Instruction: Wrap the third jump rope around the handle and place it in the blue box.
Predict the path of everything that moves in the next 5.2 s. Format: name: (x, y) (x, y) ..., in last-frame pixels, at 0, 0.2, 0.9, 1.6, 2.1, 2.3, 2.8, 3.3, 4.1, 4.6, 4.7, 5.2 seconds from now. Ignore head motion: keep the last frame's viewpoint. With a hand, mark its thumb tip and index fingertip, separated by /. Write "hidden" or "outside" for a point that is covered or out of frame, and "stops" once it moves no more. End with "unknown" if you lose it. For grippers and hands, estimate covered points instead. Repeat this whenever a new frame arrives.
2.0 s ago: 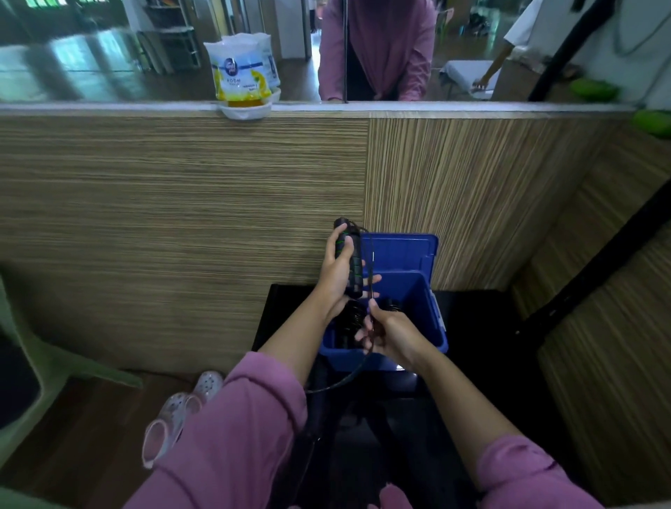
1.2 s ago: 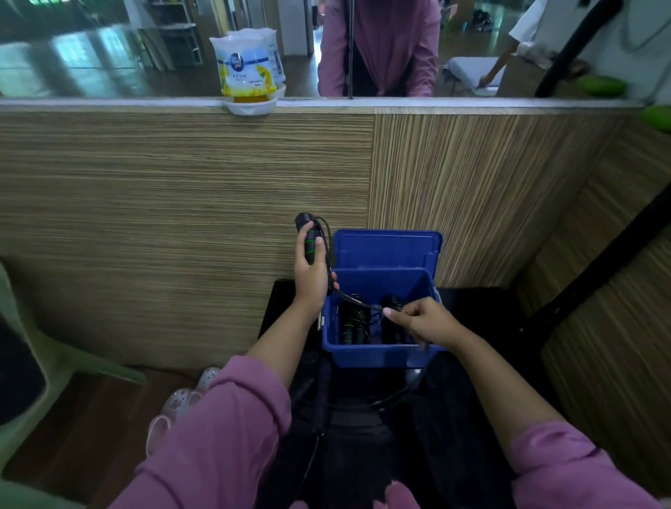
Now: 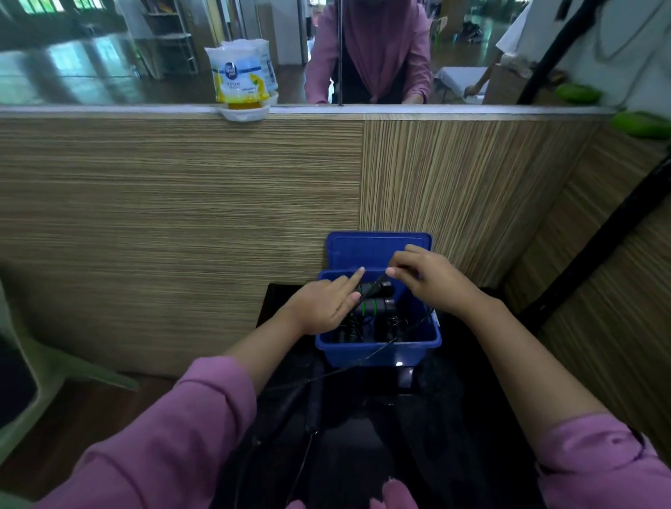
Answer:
jump rope with black and green handles: (356, 300) (368, 316) (334, 237) (336, 287) (369, 319) (367, 303) (324, 240) (321, 276) (359, 310) (329, 263) (321, 258) (311, 281)
left hand: (357, 292)/(360, 263) (371, 315)/(373, 272) (326, 227)/(323, 216) (336, 278)/(331, 262) (377, 323)/(369, 294) (373, 296)/(369, 273) (321, 234)/(311, 228) (323, 269)/(311, 259) (369, 319)/(362, 277) (335, 263)/(324, 232) (327, 256)/(315, 231) (317, 277)/(304, 256)
right hand: (388, 269)/(392, 274) (390, 272)/(393, 279) (356, 305)/(347, 325) (357, 279)/(360, 284) (385, 294)/(381, 296) (392, 291)/(385, 295) (339, 295)/(342, 310) (341, 286)/(342, 306) (374, 282)/(374, 286) (348, 292)/(338, 300) (344, 303)/(335, 312) (351, 293)/(346, 308)

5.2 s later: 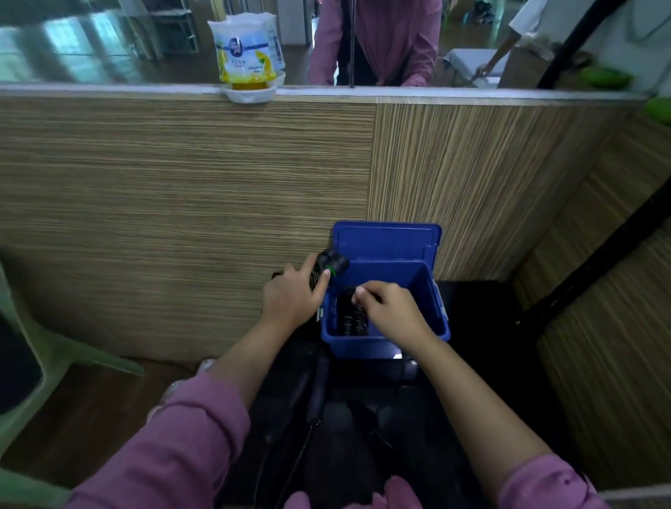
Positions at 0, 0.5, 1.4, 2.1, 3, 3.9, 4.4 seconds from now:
jump rope with black and green handles: (319, 273) (365, 318) (372, 303) (341, 286) (366, 344) (359, 285) (332, 290)
left hand: (325, 270)/(311, 247) (368, 320)/(367, 288) (391, 319)/(377, 281) (357, 285)/(334, 262) (368, 334)/(371, 317) (363, 281)/(349, 269) (342, 282)/(320, 274)
right hand: (360, 287)/(355, 303) (374, 278)/(375, 295) (388, 296)/(381, 303) (361, 332)/(364, 332) (375, 312)/(376, 319) (375, 320)/(365, 312) (355, 318)/(353, 301)

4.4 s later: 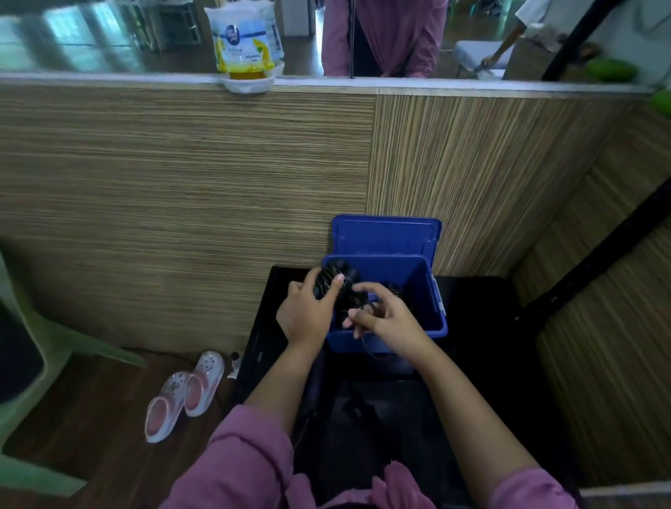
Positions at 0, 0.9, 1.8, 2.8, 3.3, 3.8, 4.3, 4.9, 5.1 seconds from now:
jump rope with black and green handles: (329, 283) (376, 344) (379, 356) (381, 322) (355, 292) (356, 282) (359, 294) (360, 305) (361, 307)
left hand: (339, 275)/(317, 267) (392, 352)/(381, 324) (393, 357)/(380, 332) (374, 318)/(376, 300) (349, 287)/(345, 262) (345, 281)/(344, 255) (354, 296)/(352, 264) (355, 308)/(354, 278) (351, 310)/(349, 287)
right hand: (351, 312)/(350, 294) (378, 296)/(375, 299) (389, 304)/(383, 304) (386, 288)/(387, 297) (380, 277)/(377, 293) (384, 275)/(377, 283) (386, 268)/(381, 281) (381, 292)/(365, 289) (379, 299)/(363, 297)

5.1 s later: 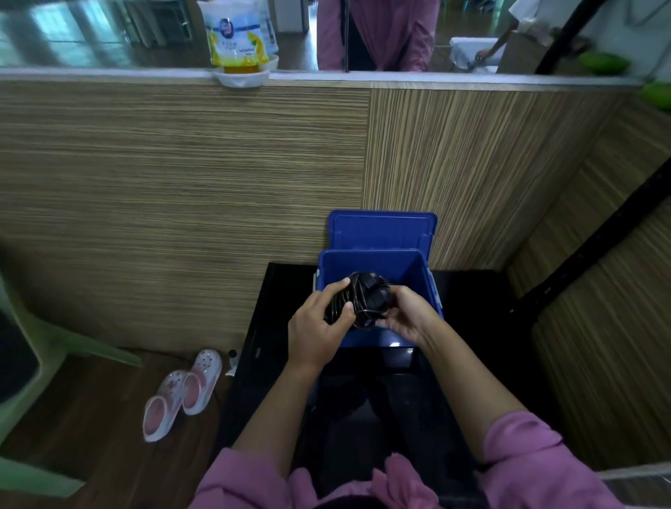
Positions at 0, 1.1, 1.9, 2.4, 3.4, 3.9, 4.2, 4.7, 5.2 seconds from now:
jump rope with black and green handles: (359, 300) (362, 295) (356, 290) (396, 283) (370, 296) (372, 293) (375, 300) (373, 304) (375, 310)
left hand: (349, 303)/(347, 280) (358, 284)/(349, 273) (366, 272)/(341, 256) (356, 280)/(351, 268) (354, 303)/(343, 288) (385, 303)/(368, 272) (383, 311)/(381, 274) (378, 317)/(380, 281) (381, 316)/(383, 281)
right hand: (376, 292)/(361, 290) (364, 320)/(370, 277) (349, 334)/(360, 268) (392, 297)/(400, 267) (375, 307)/(384, 284) (387, 290)/(389, 281) (387, 287)/(385, 280) (391, 291)/(391, 285) (395, 290)/(395, 290)

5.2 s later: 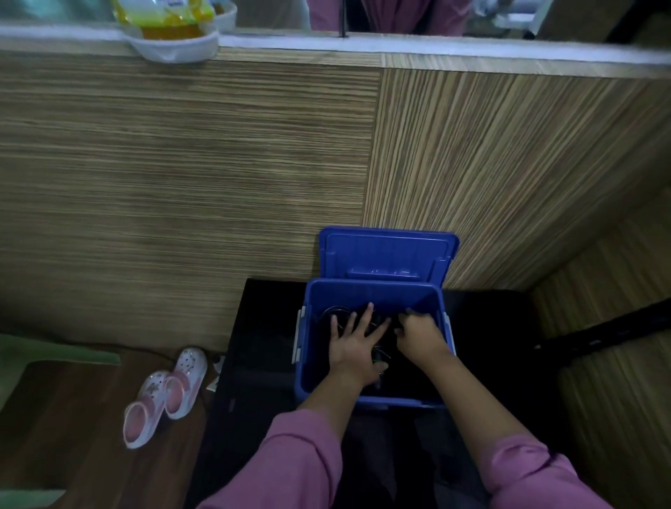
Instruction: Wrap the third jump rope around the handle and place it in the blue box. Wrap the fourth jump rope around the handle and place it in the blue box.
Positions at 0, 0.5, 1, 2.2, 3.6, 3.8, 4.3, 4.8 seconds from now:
jump rope with black and blue handles: hidden hidden (258, 434) (279, 442) (312, 460) (312, 459) (313, 460) (283, 429)
left hand: (383, 360)/(387, 315) (337, 348)/(335, 315) (267, 431)/(255, 389) (283, 456)/(267, 439) (310, 487)/(296, 433) (311, 484)/(295, 431) (306, 489)/(292, 439) (290, 448)/(265, 413)
right hand: (402, 329)/(400, 325) (346, 345)/(347, 317) (270, 424)/(263, 399) outside/(297, 455) (363, 467)/(351, 451) (356, 483)/(350, 457) (361, 464)/(344, 439) (332, 431)/(328, 430)

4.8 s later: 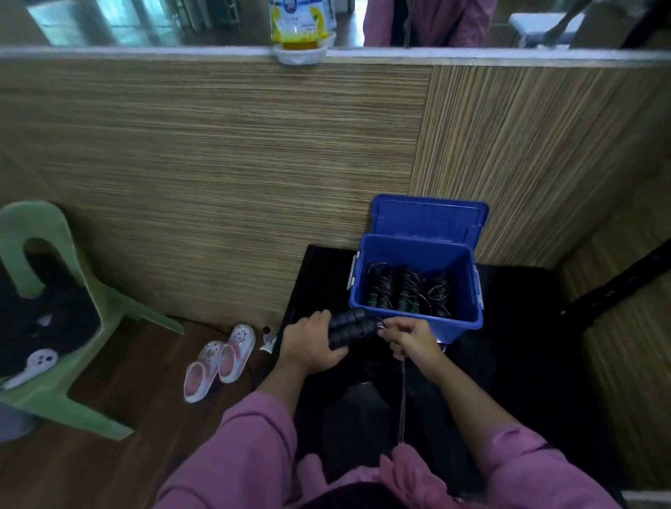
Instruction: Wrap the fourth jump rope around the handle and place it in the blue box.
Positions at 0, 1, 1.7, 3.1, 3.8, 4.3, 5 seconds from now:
jump rope with black and blue handles: (342, 330) (405, 265) (358, 223) (327, 202) (378, 257) (414, 293) (369, 231)
left hand: (346, 344)/(327, 321) (414, 285)/(424, 278) (369, 215)/(378, 213) (342, 205)/(347, 195) (385, 260)/(378, 226) (411, 291)/(419, 255) (357, 227)/(360, 221)
right hand: (379, 334)/(377, 331) (442, 248)/(442, 242) (386, 288)/(378, 309) (400, 314)/(421, 331) (422, 243)/(422, 249) (424, 248)/(423, 261) (381, 300)/(379, 287)

